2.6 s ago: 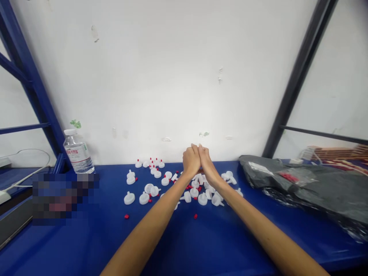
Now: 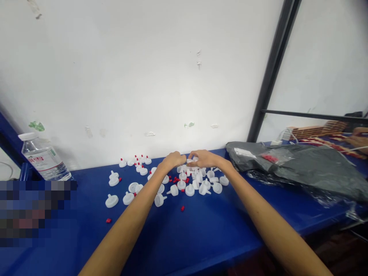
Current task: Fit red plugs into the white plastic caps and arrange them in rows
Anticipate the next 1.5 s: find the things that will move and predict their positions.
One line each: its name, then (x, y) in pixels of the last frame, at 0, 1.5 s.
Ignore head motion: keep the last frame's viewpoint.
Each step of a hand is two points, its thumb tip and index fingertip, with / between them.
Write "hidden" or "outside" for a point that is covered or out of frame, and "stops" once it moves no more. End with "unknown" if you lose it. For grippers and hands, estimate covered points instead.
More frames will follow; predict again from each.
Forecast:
right hand: (187, 165)/(189, 160) (190, 150)/(192, 154)

